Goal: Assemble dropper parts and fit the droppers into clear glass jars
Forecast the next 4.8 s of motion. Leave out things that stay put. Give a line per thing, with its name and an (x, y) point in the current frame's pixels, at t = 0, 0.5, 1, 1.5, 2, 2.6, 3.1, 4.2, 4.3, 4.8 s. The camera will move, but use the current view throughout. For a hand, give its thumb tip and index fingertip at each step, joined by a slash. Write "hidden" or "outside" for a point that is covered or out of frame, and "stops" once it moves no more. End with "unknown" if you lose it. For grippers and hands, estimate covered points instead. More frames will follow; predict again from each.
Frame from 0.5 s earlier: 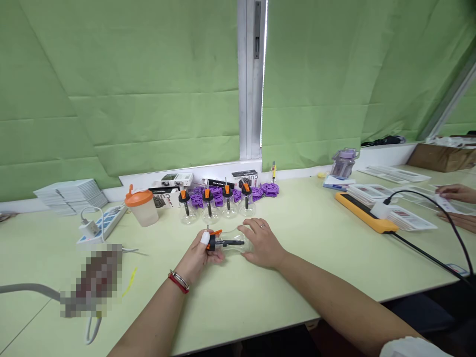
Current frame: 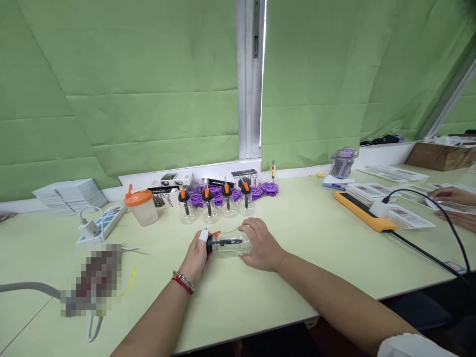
right hand: (244, 252)/(238, 230) (245, 259)/(239, 228) (243, 242)/(240, 227) (246, 243)/(240, 223) (246, 233)/(240, 222) (246, 235)/(239, 230) (247, 243)/(242, 222) (247, 234)/(241, 224) stops

